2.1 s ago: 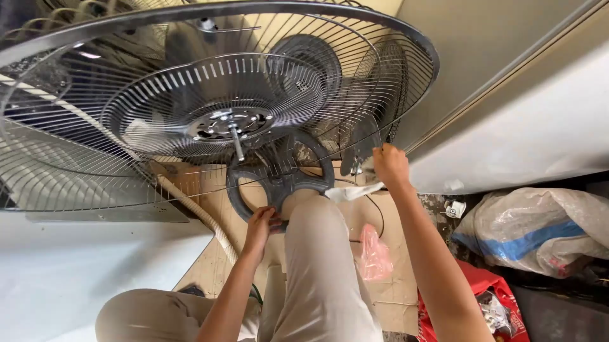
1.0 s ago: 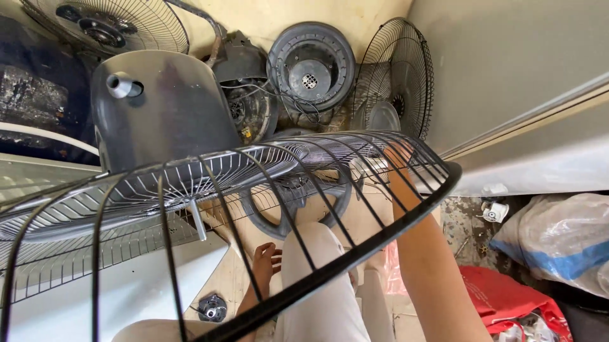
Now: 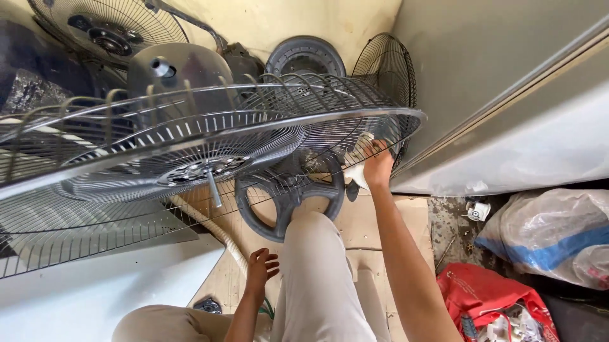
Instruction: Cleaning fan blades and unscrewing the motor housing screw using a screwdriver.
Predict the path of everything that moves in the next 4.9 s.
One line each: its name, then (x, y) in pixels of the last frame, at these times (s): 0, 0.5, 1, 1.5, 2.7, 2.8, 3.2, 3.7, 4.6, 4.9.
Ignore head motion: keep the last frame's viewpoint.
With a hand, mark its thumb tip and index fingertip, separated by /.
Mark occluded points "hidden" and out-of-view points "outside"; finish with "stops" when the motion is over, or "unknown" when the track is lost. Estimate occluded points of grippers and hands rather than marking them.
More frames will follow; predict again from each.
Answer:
white cloth: (358, 165) (304, 212) (196, 266) outside (161, 102) stops
screwdriver with stars-and-stripes handle: hidden hidden outside outside outside outside outside outside (232, 296) (235, 267)
left hand: (265, 251)/(267, 249) (285, 266)/(261, 229) outside outside outside outside outside outside (214, 230)/(249, 215) (203, 219)/(250, 190)
right hand: (367, 148)/(368, 144) (300, 211)/(296, 204) (323, 231)/(321, 227) outside (526, 19)/(517, 39) (412, 88)/(395, 122) (13, 303)/outside (39, 332)/(10, 320) (259, 276)/(253, 261) (257, 262)/(255, 236)

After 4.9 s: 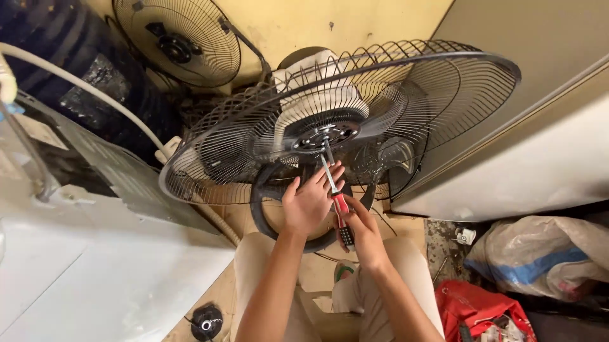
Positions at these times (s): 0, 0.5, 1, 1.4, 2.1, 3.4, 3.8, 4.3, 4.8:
screwdriver with stars-and-stripes handle: (340, 203) (334, 181) (334, 182) (336, 181) (337, 174) (336, 181) (342, 173) stops
left hand: (298, 175)/(331, 159) (277, 147)/(337, 138) (278, 148)/(335, 142) (281, 148)/(336, 142) (288, 148)/(338, 140) (320, 142)/(343, 137) (324, 140)/(343, 134) stops
right hand: (342, 210)/(334, 195) (340, 197)/(334, 184) (342, 196)/(336, 181) (343, 195)/(337, 181) (341, 192)/(346, 176) (337, 197)/(335, 188) (343, 197)/(358, 179) (346, 206)/(357, 184) (354, 199)/(359, 192)

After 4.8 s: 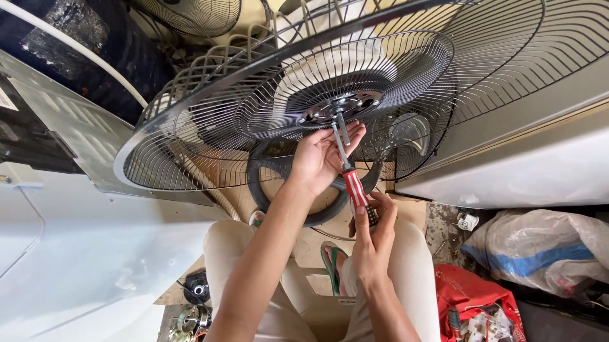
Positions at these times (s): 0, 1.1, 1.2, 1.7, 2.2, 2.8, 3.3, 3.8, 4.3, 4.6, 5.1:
screwdriver with stars-and-stripes handle: (352, 181) (346, 180) (346, 179) (347, 179) (353, 176) (359, 174) (364, 171) (363, 172) (355, 175) (363, 174) (352, 178)
right hand: (362, 208)/(368, 197) (342, 212)/(356, 190) (350, 212)/(354, 190) (343, 209)/(356, 186) (361, 208)/(358, 183) (369, 206)/(365, 181) (374, 200)/(380, 176) (367, 202)/(378, 178) (375, 197)/(368, 186) (370, 201)/(385, 179) (364, 206)/(362, 189)

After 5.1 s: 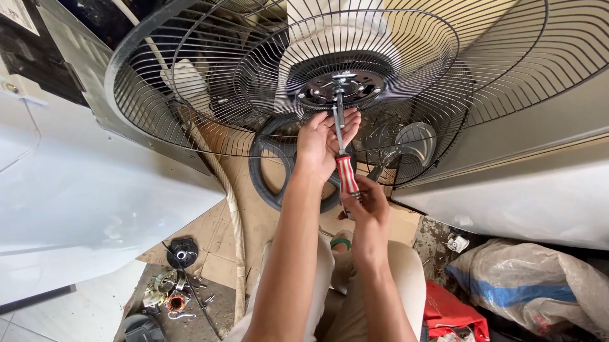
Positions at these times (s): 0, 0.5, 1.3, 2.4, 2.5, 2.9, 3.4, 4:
screwdriver with stars-and-stripes handle: (344, 166) (347, 167) (349, 168) (355, 165) (354, 163) (349, 162) (362, 165) (359, 173)
small silver screw: (334, 108) (335, 107) hidden hidden hidden (328, 111) (324, 118) (321, 126)
left hand: (325, 111)/(352, 110) (325, 113)/(351, 111) (323, 112)/(345, 107) (318, 101)/(361, 112) (316, 95)/(360, 112) (322, 94)/(359, 109) (337, 113)/(352, 115) (307, 124)/(324, 115)
right hand: (350, 195)/(352, 179) (356, 199)/(350, 184) (357, 197)/(355, 182) (355, 195)/(371, 174) (354, 195)/(370, 174) (346, 197)/(365, 174) (365, 198)/(379, 177) (365, 204)/(378, 181)

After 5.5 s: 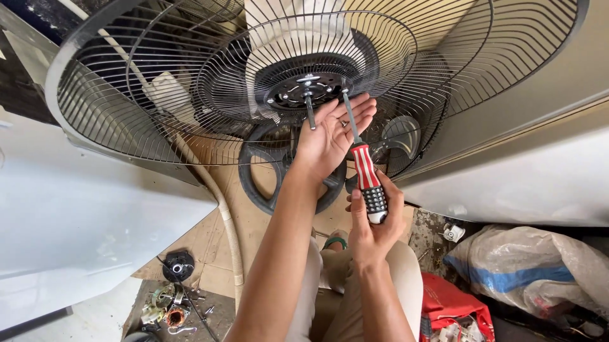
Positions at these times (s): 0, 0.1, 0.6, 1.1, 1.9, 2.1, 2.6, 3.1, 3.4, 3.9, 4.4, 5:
screwdriver with stars-and-stripes handle: (363, 159) (361, 158) (361, 146) (363, 146) (368, 150) (366, 152) (366, 148) (370, 148) (362, 150) (355, 151) (357, 151) (364, 150)
left hand: (336, 100)/(366, 94) (335, 100)/(365, 93) (328, 91)/(359, 82) (340, 93)/(358, 80) (341, 92)/(353, 86) (342, 92)/(354, 85) (336, 87)/(354, 83) stops
right hand: (361, 191)/(381, 174) (357, 191)/(378, 174) (354, 178)/(376, 160) (357, 180)/(390, 163) (370, 184)/(396, 172) (389, 187)/(388, 177) (388, 188)/(397, 174) (373, 187)/(402, 172) (384, 182)/(384, 170) (382, 183)/(365, 174) (365, 187)/(366, 170) (370, 187)/(387, 172)

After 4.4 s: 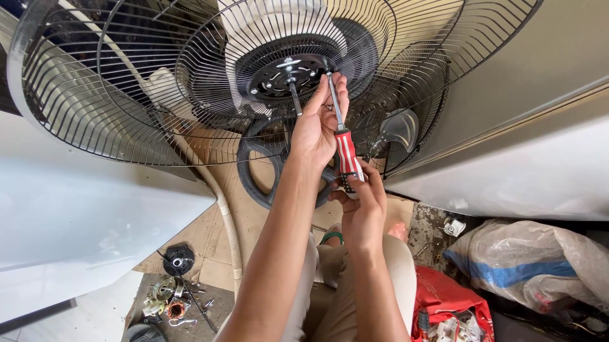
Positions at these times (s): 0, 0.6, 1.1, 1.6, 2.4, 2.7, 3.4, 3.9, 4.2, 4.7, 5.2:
right hand: (352, 181)/(354, 164) (356, 181)/(373, 166) (330, 182)/(365, 159) (360, 176)/(354, 164) (335, 177)/(342, 162) (349, 182)/(350, 163) (357, 186)/(361, 167) (353, 187)/(359, 167) (346, 185)/(360, 166) (340, 184)/(355, 162) (337, 180)/(359, 158)

